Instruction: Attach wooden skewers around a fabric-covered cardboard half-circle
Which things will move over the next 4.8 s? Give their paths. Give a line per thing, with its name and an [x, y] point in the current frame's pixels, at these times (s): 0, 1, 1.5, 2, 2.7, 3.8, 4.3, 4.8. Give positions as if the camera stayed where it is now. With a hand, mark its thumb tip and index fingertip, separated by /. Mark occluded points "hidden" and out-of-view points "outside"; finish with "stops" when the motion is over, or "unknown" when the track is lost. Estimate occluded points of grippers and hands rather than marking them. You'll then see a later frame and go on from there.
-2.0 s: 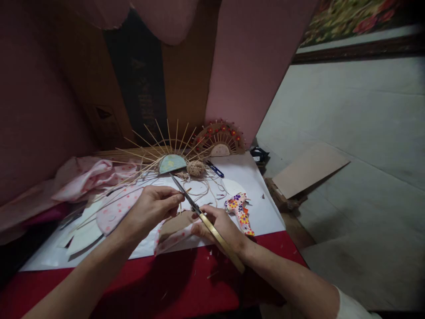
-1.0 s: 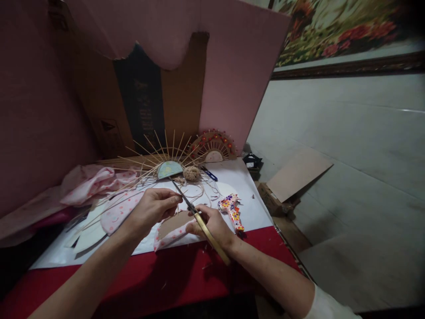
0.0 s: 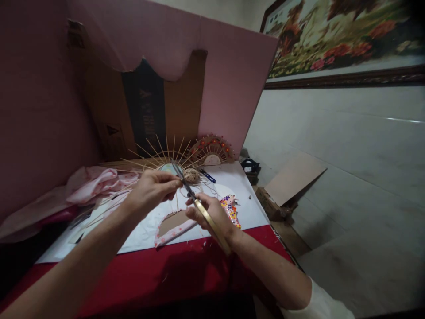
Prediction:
gold-handled scissors: [198, 205] [198, 212] [235, 188] [225, 180] stops
floral hot glue gun: [230, 208] [230, 208] [230, 208] [230, 208] [230, 208] [230, 208] [229, 205] [237, 194]
short wooden skewer: [178, 185] [178, 191] [149, 210] [155, 196] [158, 207] [156, 207] [156, 198] [161, 203]
left hand: [186, 184]/[184, 190] [187, 191]/[182, 201] [167, 180]/[165, 182] [162, 175]/[162, 175] [161, 184]/[157, 187] [161, 187]/[156, 191] [162, 189]/[154, 194] [162, 193]/[160, 197]
right hand: [183, 213]/[188, 208] [183, 218]/[191, 216] [228, 189]/[234, 185] [227, 181]/[226, 179] [184, 225]/[188, 209] [186, 222]/[186, 211] [222, 210]/[231, 200] [234, 198]/[235, 205]

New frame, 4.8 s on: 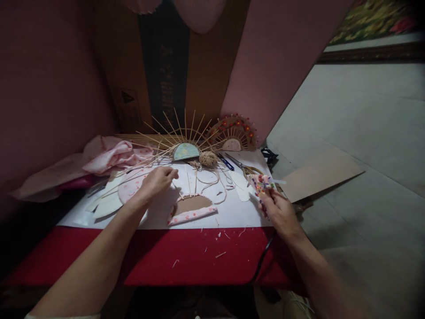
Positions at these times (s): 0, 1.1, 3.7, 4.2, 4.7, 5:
floral hot glue gun: [262, 187] [222, 189] [220, 197] stops
fabric-edged cardboard half-circle: [192, 208] [193, 207] [195, 199] stops
short wooden skewer: [175, 184] [183, 187] [184, 180] stops
left hand: [176, 173]/[175, 178] [191, 203]/[191, 197] [198, 195]/[198, 190] [196, 194]/[197, 190] [199, 195]/[199, 191] [198, 197]/[198, 193]
right hand: [258, 191]/[257, 199] [217, 194]/[212, 206] [211, 203]/[217, 221] stops

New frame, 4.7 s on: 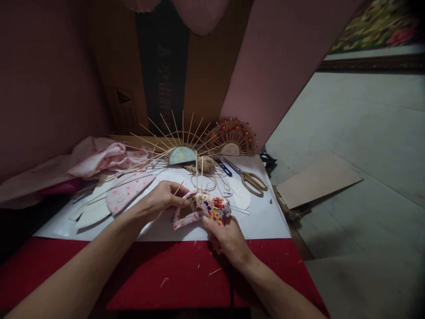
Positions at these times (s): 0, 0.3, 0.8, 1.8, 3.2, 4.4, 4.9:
floral hot glue gun: [214, 206] [218, 206] [218, 206] [215, 207] [216, 206] [243, 200] [245, 205]
fabric-edged cardboard half-circle: [188, 210] [190, 211] [191, 211] [188, 211] [189, 210] [195, 196] [200, 206]
short wooden skewer: [179, 189] [180, 189] [180, 190] [179, 189] [179, 189] [170, 179] [177, 185]
left hand: [193, 204]/[194, 200] [193, 207]/[193, 201] [193, 207]/[193, 201] [192, 205]/[193, 200] [192, 206]/[193, 200] [188, 194]/[184, 188] [193, 201]/[194, 194]
right hand: [205, 216]/[212, 235] [207, 213]/[212, 232] [207, 214]/[212, 233] [206, 217]/[204, 231] [207, 216]/[207, 230] [246, 207]/[249, 204] [210, 202]/[206, 192]

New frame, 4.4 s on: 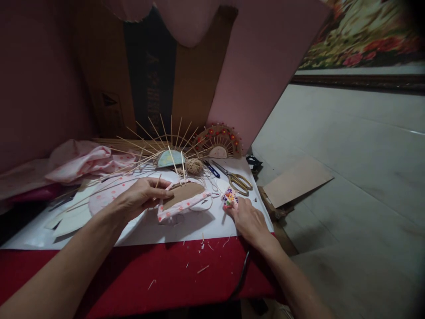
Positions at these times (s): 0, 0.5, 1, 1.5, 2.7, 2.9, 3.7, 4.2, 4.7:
fabric-edged cardboard half-circle: [183, 197] [188, 206] [185, 206] [182, 214] stops
short wooden skewer: [159, 182] [165, 187] [161, 190] [170, 190] [169, 186] [169, 187] [169, 187] [170, 187] [172, 183]
left hand: [176, 195]/[173, 190] [181, 202]/[182, 196] [155, 166]/[168, 177] [172, 177]/[170, 184] [178, 185]/[173, 189] [179, 186]/[173, 190] [180, 186]/[172, 189] [180, 183]/[173, 188] [185, 194]/[182, 190]
right hand: [233, 206]/[236, 204] [198, 201]/[194, 193] [193, 207]/[191, 198] [191, 212]/[189, 203] [190, 214]/[188, 205] [190, 215]/[188, 205] [190, 216]/[190, 206] [191, 215]/[189, 205] [192, 212]/[190, 202]

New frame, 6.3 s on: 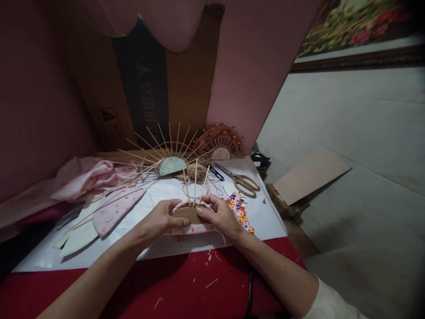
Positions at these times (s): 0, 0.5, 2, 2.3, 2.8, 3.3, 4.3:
floral hot glue gun: [237, 208] [237, 208] [237, 207] [244, 203] [229, 227] [227, 220] [225, 221]
fabric-edged cardboard half-circle: [191, 218] [193, 220] [189, 212] [189, 211] [193, 225] [193, 230] [194, 231]
short wooden skewer: [187, 188] [189, 189] [176, 179] [175, 179] [186, 189] [189, 191] [190, 191]
left hand: [193, 223]/[193, 213] [194, 227]/[196, 216] [192, 206]/[191, 202] [191, 205]/[190, 201] [195, 220]/[193, 215] [195, 224]/[194, 219] [194, 226]/[195, 220]
right hand: [197, 209]/[199, 204] [199, 212]/[202, 209] [237, 216]/[244, 204] [244, 212]/[244, 199] [224, 241]/[222, 239] [221, 232]/[237, 244] [217, 231]/[238, 245]

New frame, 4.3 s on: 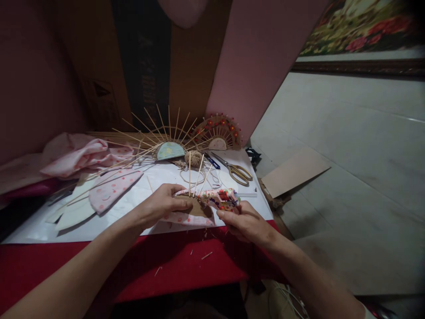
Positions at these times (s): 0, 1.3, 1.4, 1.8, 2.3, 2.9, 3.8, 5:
floral hot glue gun: [224, 200] [222, 199] [222, 199] [223, 199] [225, 198] [246, 179] hidden hidden
fabric-edged cardboard half-circle: [193, 210] [193, 210] [193, 210] [193, 210] [193, 210] [188, 201] [193, 208] [193, 209]
short wooden skewer: [190, 174] [190, 174] [190, 174] [190, 174] [190, 174] [181, 167] [189, 169] [191, 171]
left hand: [193, 206]/[194, 201] [193, 206]/[193, 200] [192, 206]/[193, 200] [193, 205]/[193, 200] [193, 205]/[192, 200] [191, 196]/[188, 192] [194, 202]/[193, 195] [194, 204]/[194, 198]
right hand: [216, 210]/[233, 222] [216, 210]/[232, 222] [216, 211]/[231, 222] [216, 210]/[233, 223] [218, 211]/[238, 225] [240, 192]/[240, 192] [204, 176]/[207, 179] [204, 178]/[209, 182]

